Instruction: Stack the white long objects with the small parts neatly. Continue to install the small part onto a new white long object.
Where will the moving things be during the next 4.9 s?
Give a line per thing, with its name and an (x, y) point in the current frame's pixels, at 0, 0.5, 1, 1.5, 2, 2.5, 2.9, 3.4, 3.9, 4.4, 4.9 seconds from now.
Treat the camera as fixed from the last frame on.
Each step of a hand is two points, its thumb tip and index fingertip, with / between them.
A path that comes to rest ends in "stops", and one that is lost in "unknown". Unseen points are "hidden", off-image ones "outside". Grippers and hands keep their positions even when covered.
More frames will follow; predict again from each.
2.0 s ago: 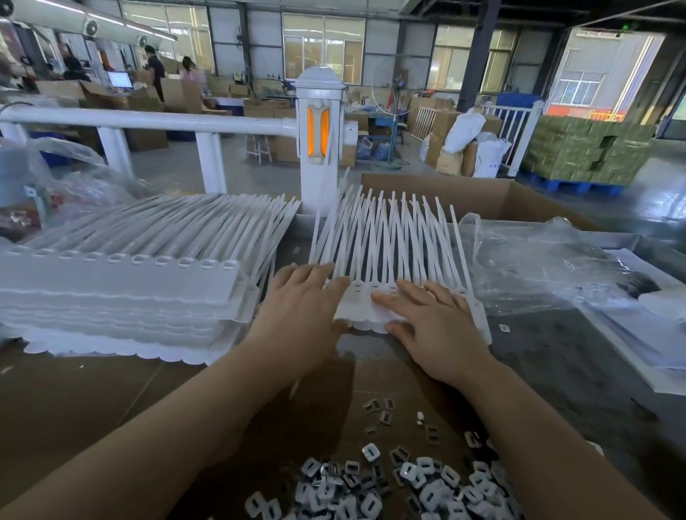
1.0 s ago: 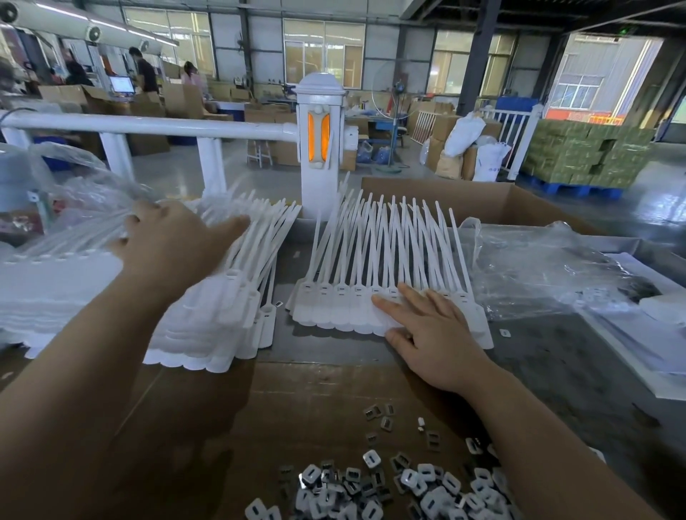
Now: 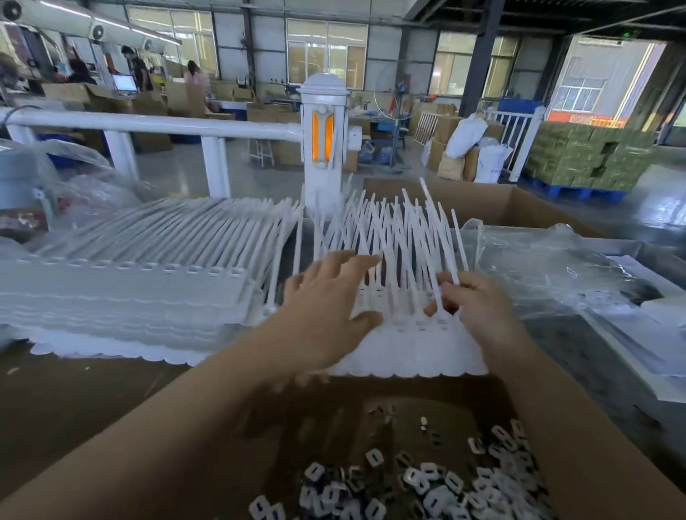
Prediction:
strip of white plastic seal ties: (386, 319) (387, 340) (393, 313) (396, 315) (396, 322) (394, 332) (405, 337) (406, 338) stops
small metal clip: (376, 413) (376, 413) (376, 413) (376, 413) (376, 413) (376, 413) (376, 413) (376, 413) (379, 410) (368, 392) (359, 331)
left hand: (383, 309)/(381, 247) (350, 364)/(354, 320) (353, 333)/(358, 297) (357, 338)/(360, 291) (359, 321)/(362, 289) (354, 372)/(366, 321) (360, 379)/(369, 324) (376, 389)/(378, 380) (377, 408)/(367, 407) (371, 385)/(378, 383) (358, 333)/(351, 313)
right hand: (444, 284)/(429, 282) (465, 296)/(469, 303) (485, 275)/(484, 298) (480, 284)/(484, 287) (476, 283)/(479, 292) (473, 281)/(495, 290) (353, 334)/(332, 305) (366, 345)/(346, 337) (359, 339)/(345, 338) (373, 330)/(358, 334) (359, 331)/(360, 335)

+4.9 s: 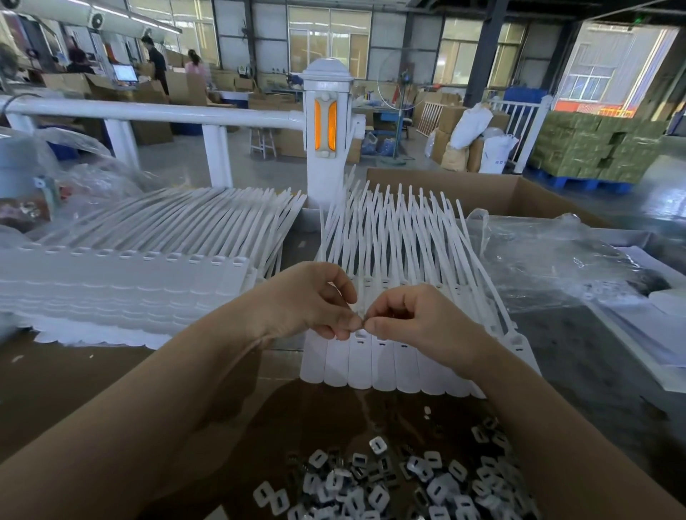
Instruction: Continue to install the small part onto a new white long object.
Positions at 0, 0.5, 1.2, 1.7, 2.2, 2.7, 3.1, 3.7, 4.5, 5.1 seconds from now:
small metal clip: (361, 323) (352, 304) (324, 324) (320, 335) (318, 336) (319, 336) hidden hidden (318, 332) hidden
small metal clip: hidden hidden hidden hidden hidden hidden hidden (393, 412) (393, 421) (383, 333)
left hand: (361, 324)/(353, 305) (351, 298)/(351, 303) (329, 309)/(322, 324) (323, 329)/(313, 339) (322, 327)/(314, 333) (320, 324)/(316, 329) (379, 391)/(385, 384) (395, 407)/(406, 402) (404, 410)/(389, 404) (388, 337)/(380, 334)
right hand: (361, 323)/(362, 327) (368, 316)/(368, 328) (359, 344)/(354, 340) (356, 349)/(353, 342) (356, 348)/(352, 342) (357, 348)/(346, 340) (363, 352)/(348, 333) (369, 340)/(355, 331) (364, 331)/(354, 325) (369, 323)/(361, 325)

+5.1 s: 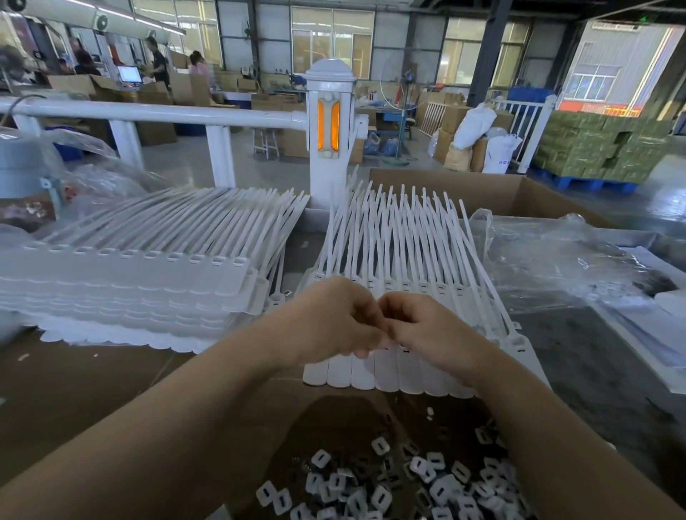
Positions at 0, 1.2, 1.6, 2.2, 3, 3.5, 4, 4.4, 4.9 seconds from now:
small metal clip: (385, 335) (371, 321) (343, 324) (342, 338) hidden hidden (342, 336) stops
small metal clip: hidden hidden hidden hidden hidden (385, 423) (382, 436) (374, 329) (362, 316)
left hand: (390, 338)/(382, 335) (367, 311)/(367, 320) (344, 315)/(340, 327) (348, 331)/(340, 336) (381, 380)/(383, 376) (391, 419)/(401, 412) (381, 433)/(385, 425) (374, 340)/(373, 337) (361, 318)/(360, 313)

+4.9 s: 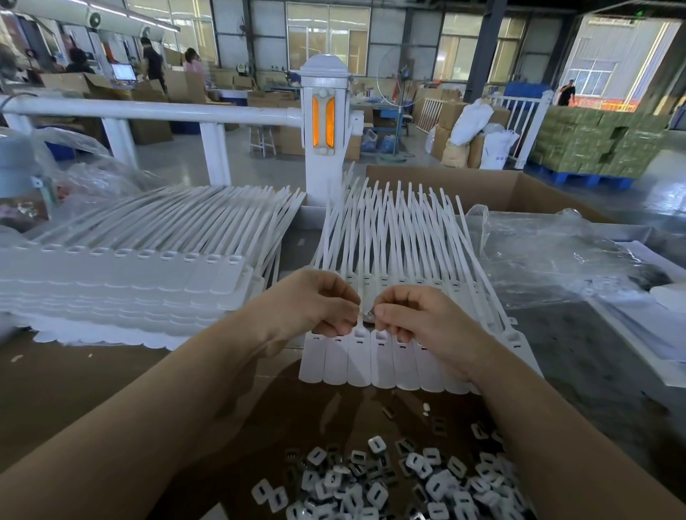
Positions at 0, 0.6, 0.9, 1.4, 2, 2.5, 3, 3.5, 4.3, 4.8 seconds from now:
small metal clip: (359, 312) (360, 317) (360, 332) (361, 336) hidden hidden hidden (360, 333) stops
small metal clip: (387, 412) (387, 412) (387, 412) (387, 412) (387, 412) (390, 400) (373, 319) (374, 312) (382, 328) (384, 337)
left hand: (358, 314)/(357, 309) (360, 308)/(355, 317) (364, 324)/(354, 331) (364, 330)/(353, 333) (390, 379)/(393, 374) (394, 392)/(395, 388) (369, 317)/(370, 315) (367, 308)/(368, 315) (384, 317)/(376, 327) (387, 334)/(373, 339)
right hand: (373, 310)/(367, 313) (371, 311)/(364, 311) (374, 310)/(366, 310) (374, 310)/(366, 310) (376, 307)/(366, 307) (376, 308)/(367, 309) (371, 310)/(367, 314) (376, 308)/(368, 314) (384, 296)/(379, 297) (387, 294)/(380, 292)

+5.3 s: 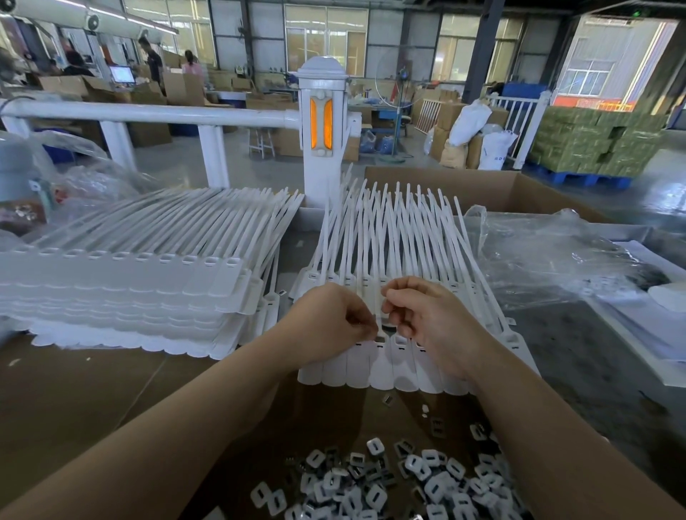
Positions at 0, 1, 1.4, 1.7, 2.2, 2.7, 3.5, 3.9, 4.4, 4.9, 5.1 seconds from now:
small metal clip: (437, 428) (427, 414) (423, 408) (379, 312) (377, 307) (382, 304) (400, 340) stops
small metal clip: hidden hidden hidden (427, 424) (427, 424) (427, 424) (427, 424) (427, 424) (427, 424) (430, 430) (422, 441)
right hand: (386, 297)/(378, 295) (386, 296)/(379, 295) (386, 297)/(379, 296) (378, 299)/(373, 307) (376, 306)/(370, 312) (385, 295)/(377, 303) (405, 280)/(392, 286) stops

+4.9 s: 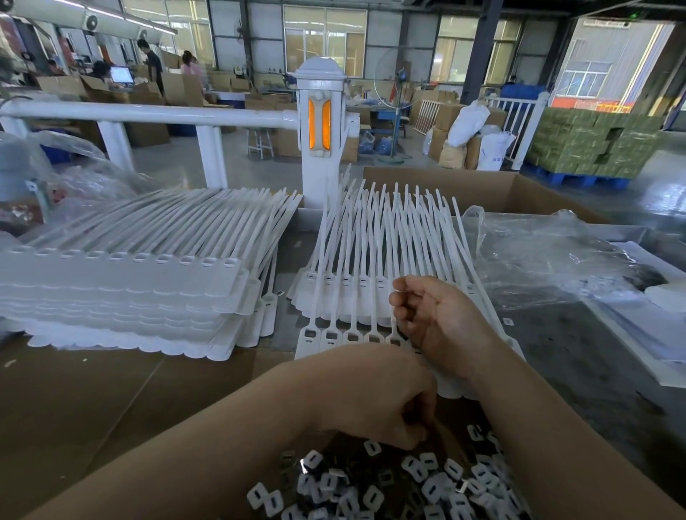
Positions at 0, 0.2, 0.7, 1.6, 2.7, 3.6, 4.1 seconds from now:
strip of white plastic seal ties: (402, 341) (402, 341) (402, 341) (402, 341) (382, 332) stops
small metal clip: (427, 431) (418, 442) (389, 307) (395, 304) (391, 325) (388, 324) (386, 327)
left hand: (430, 429)/(432, 419) (424, 425)/(423, 412) (386, 313)/(388, 315) (392, 304)/(392, 308) (393, 315)/(385, 326) (386, 315)/(386, 320) (377, 310)/(380, 313)
right hand: (402, 282)/(390, 287) (401, 282)/(389, 287) (390, 288)/(381, 290) (395, 294)/(394, 305) (406, 291)/(396, 289) (384, 311)/(386, 322) (386, 318)/(392, 326)

